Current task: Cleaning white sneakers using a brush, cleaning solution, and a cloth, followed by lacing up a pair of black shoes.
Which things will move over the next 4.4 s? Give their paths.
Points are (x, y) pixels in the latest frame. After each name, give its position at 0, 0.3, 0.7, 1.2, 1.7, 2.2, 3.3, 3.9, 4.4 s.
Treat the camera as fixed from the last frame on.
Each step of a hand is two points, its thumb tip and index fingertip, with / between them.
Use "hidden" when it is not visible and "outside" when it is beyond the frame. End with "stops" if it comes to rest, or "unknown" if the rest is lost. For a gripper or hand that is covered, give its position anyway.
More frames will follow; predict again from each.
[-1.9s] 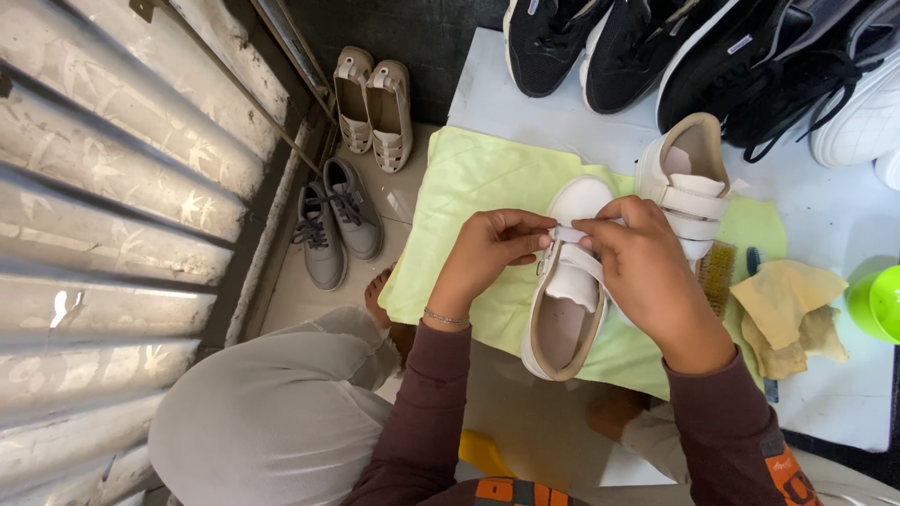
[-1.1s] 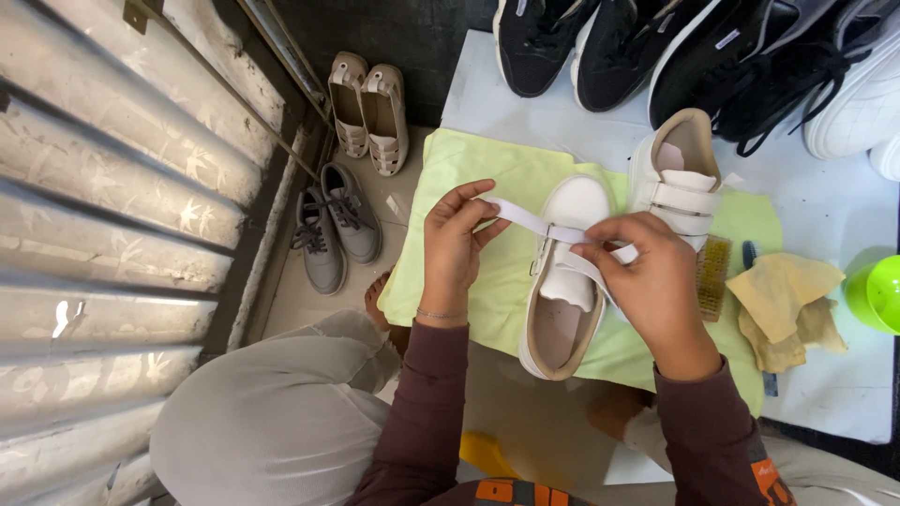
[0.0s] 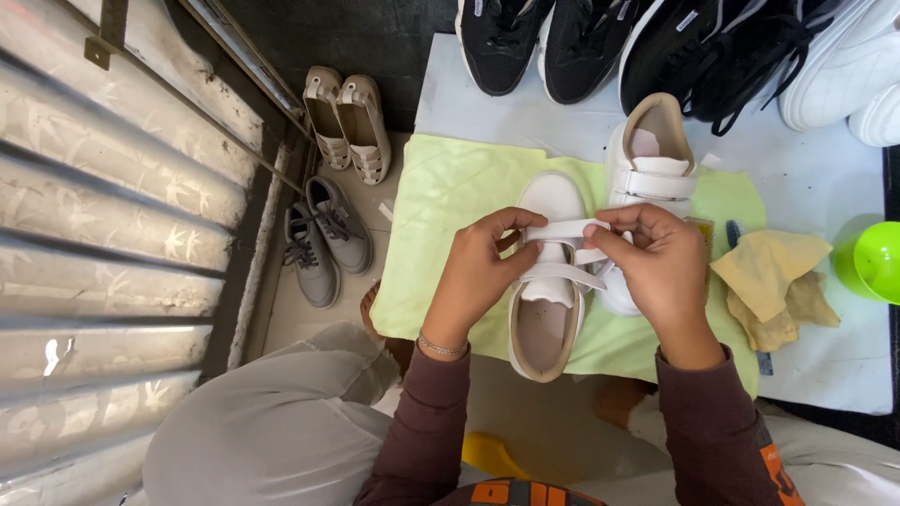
left hand: (532, 249)/(542, 226) (532, 245)/(542, 231) (530, 239)/(540, 229) (541, 288)/(555, 261) (532, 268)/(549, 255) (539, 260)/(525, 246) (506, 253)/(508, 228) (476, 236)/(476, 211) (442, 222)/(431, 193)
right hand: (588, 231)/(595, 218) (594, 240)/(597, 230) (587, 244)/(582, 250) (635, 240)/(643, 199) (536, 222)/(521, 193) (551, 249)/(553, 215) (539, 285)/(561, 228) (577, 286)/(573, 256) (574, 284)/(564, 256)

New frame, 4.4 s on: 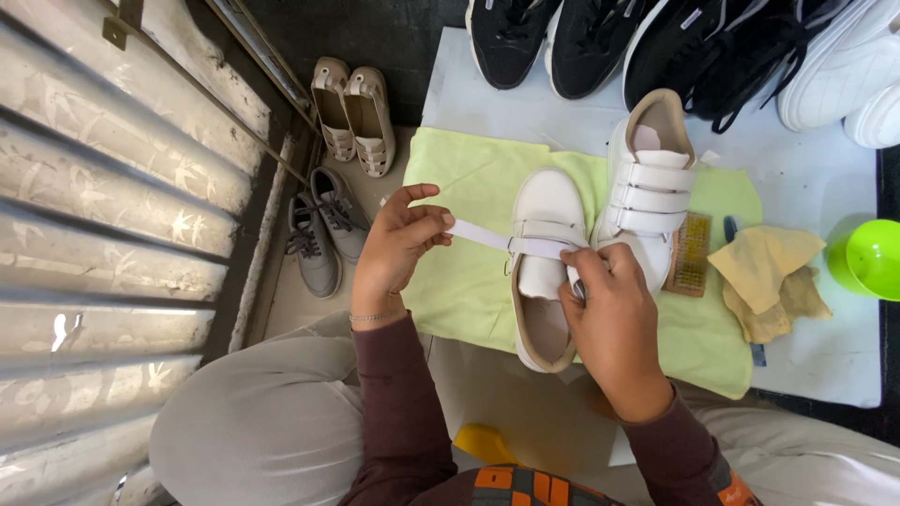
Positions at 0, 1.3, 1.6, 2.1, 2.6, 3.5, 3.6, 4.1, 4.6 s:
left hand: (448, 219)/(437, 191) (542, 274)/(542, 234) (534, 265)/(537, 250) (532, 262)/(537, 252) (548, 278)/(543, 252) (561, 285)/(567, 246) (559, 271)/(561, 245) (528, 304)/(515, 254) (529, 301)/(514, 247)
right hand: (576, 284)/(567, 256) (586, 231)/(581, 234) (595, 253)/(594, 261) (585, 264)/(581, 269) (597, 252)/(592, 253) (578, 251)/(588, 208) (556, 274)/(575, 205) (587, 256)/(573, 224) (552, 278)/(543, 260)

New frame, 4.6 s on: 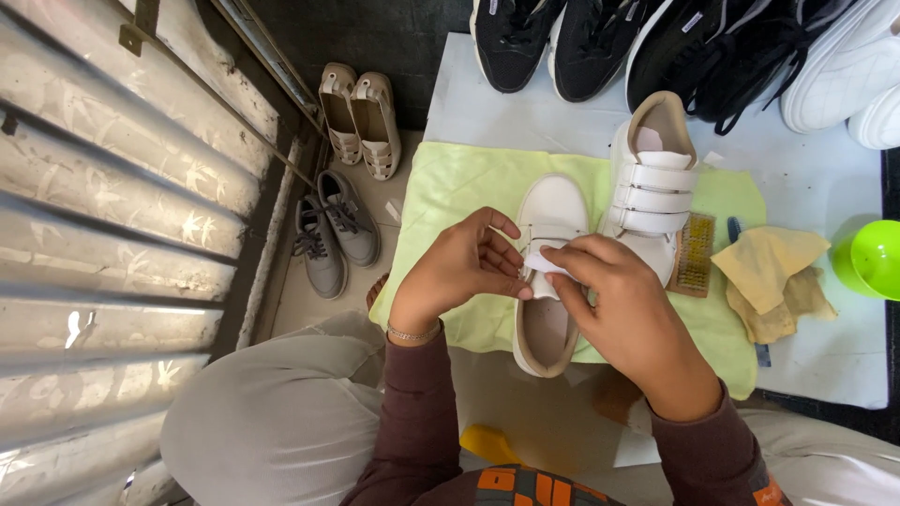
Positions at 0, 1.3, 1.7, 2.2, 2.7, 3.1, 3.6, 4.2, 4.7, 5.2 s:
white velcro-strap sneaker: (548, 273) (547, 273) (548, 272) (546, 273) (551, 275) (554, 277) (552, 274) (551, 274) (578, 263) (555, 239)
left hand: (530, 297)/(516, 243) (497, 260)/(507, 214) (448, 236)/(437, 194) (457, 239)/(440, 184) (589, 282)/(606, 226) (540, 297)/(543, 252) (532, 277)/(539, 256) (526, 313)/(544, 249) (492, 214)/(491, 187) (526, 246)/(519, 178)
right hand: (552, 274)/(543, 255) (561, 286)/(580, 242) (575, 292)/(576, 256) (565, 296)/(562, 273) (576, 281)/(591, 238) (597, 272)/(597, 258) (594, 286)/(597, 279) (566, 284)/(558, 270) (666, 246)/(690, 228) (643, 250)/(656, 250)

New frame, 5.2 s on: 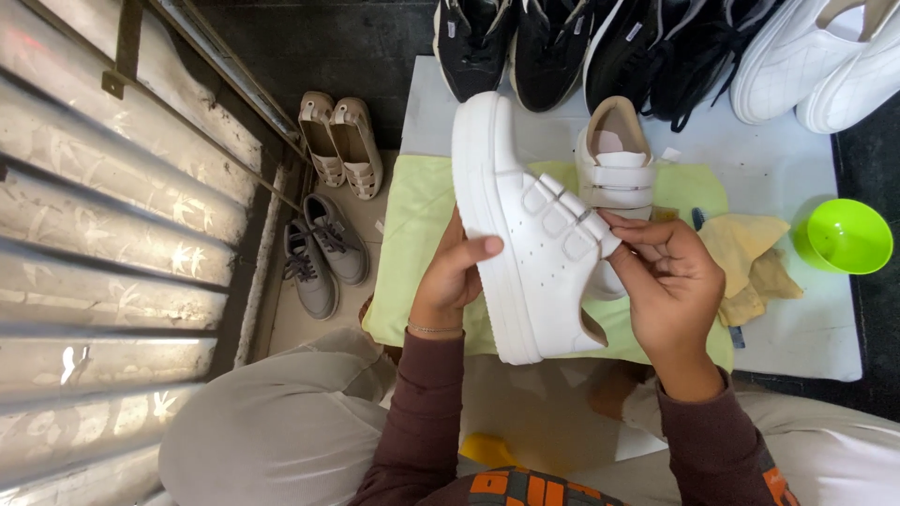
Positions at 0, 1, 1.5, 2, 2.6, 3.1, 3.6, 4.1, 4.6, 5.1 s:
white velcro-strap sneaker: (527, 236) (507, 216) (556, 233) (534, 213) (466, 210) (450, 220) (478, 227) (501, 239) (523, 257) (522, 259)
yellow wiping cloth: (748, 264) (738, 245) (809, 187) (589, 154) (554, 289) (565, 277) (562, 363) (551, 333) (676, 193) (610, 268)
left hand: (500, 245)/(491, 182) (457, 184)/(502, 169) (520, 203)/(559, 200) (507, 210)/(491, 153) (403, 223)/(384, 189) (397, 245)/(420, 215) (417, 213)/(467, 182) (434, 193)/(501, 174) (460, 221)/(498, 216) (492, 214)/(539, 216)
right hand: (608, 239)/(620, 239) (691, 302)/(735, 258) (815, 201)/(845, 193) (561, 251)/(533, 194) (539, 340)/(516, 298) (521, 333)/(503, 301) (557, 371)/(557, 359) (540, 382)/(524, 371) (672, 242)/(636, 235) (595, 285)/(609, 268)

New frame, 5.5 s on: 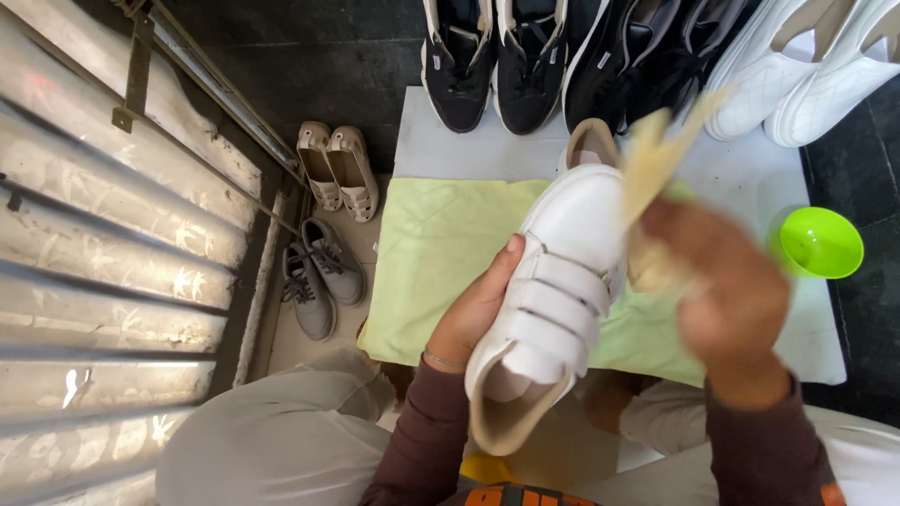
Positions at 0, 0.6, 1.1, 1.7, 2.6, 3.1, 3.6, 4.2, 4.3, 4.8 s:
white velcro-strap sneaker: (548, 302) (532, 298) (521, 277) (537, 305) (513, 284) (545, 290) (487, 244) (447, 219) (440, 220) (454, 224)
yellow wiping cloth: (658, 176) (587, 255) (506, 256) (572, 206) (659, 198) (610, 172) (565, 255) (507, 212) (513, 238) (644, 287)
left hand: (511, 242)/(550, 237) (503, 237)/(543, 232) (509, 243)/(527, 221) (499, 247)/(536, 235) (445, 242)/(498, 225) (478, 242)/(523, 227) (405, 214)/(458, 184) (460, 234)/(395, 214) (437, 240)/(379, 222) (410, 217)/(417, 199)
right hand: (690, 278)/(652, 221) (617, 307)/(567, 299) (544, 333)/(492, 320) (594, 275)/(543, 244) (688, 241)/(662, 176) (590, 253)/(575, 202) (576, 280)/(551, 260) (517, 285)/(475, 241) (507, 302)/(475, 264) (672, 319)/(637, 265)

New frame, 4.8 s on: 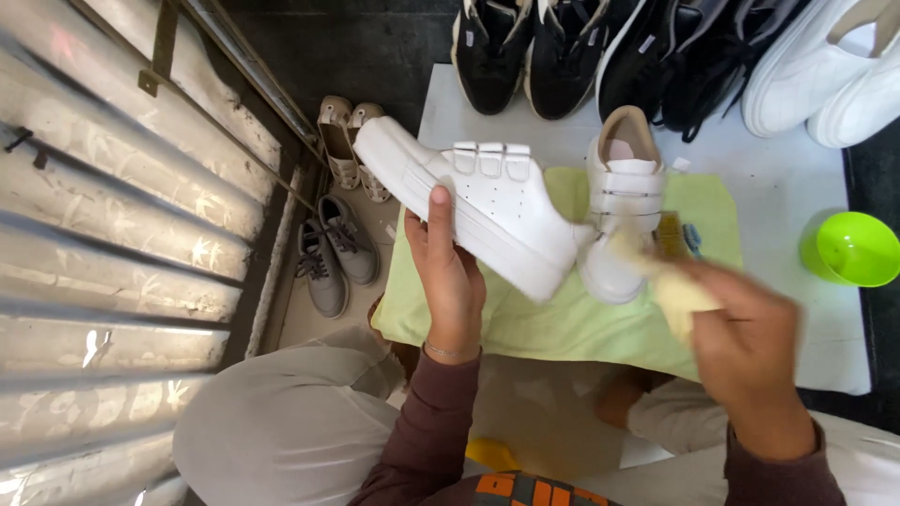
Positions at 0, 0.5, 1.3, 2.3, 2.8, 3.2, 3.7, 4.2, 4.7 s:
white velcro-strap sneaker: (478, 208) (463, 196) (487, 203) (552, 205) (550, 193) (549, 197) (539, 187) (539, 269) (539, 186)
yellow wiping cloth: (672, 285) (520, 214) (570, 233) (755, 169) (606, 201) (608, 297) (784, 267) (636, 346) (532, 314)
left hand: (435, 197)/(441, 180) (445, 215)/(437, 188) (461, 211)/(433, 187) (495, 224)/(507, 177) (515, 225)/(505, 169) (520, 223)/(508, 182) (531, 243)/(493, 164) (500, 268)/(550, 241) (576, 235)/(509, 164)
right hand: (700, 320)/(667, 262) (504, 282)/(480, 235) (587, 316)/(545, 257) (784, 229)/(815, 166) (622, 282)/(590, 202) (637, 371)/(591, 277) (818, 287)/(806, 262) (617, 314)/(607, 298) (549, 278)/(551, 262)

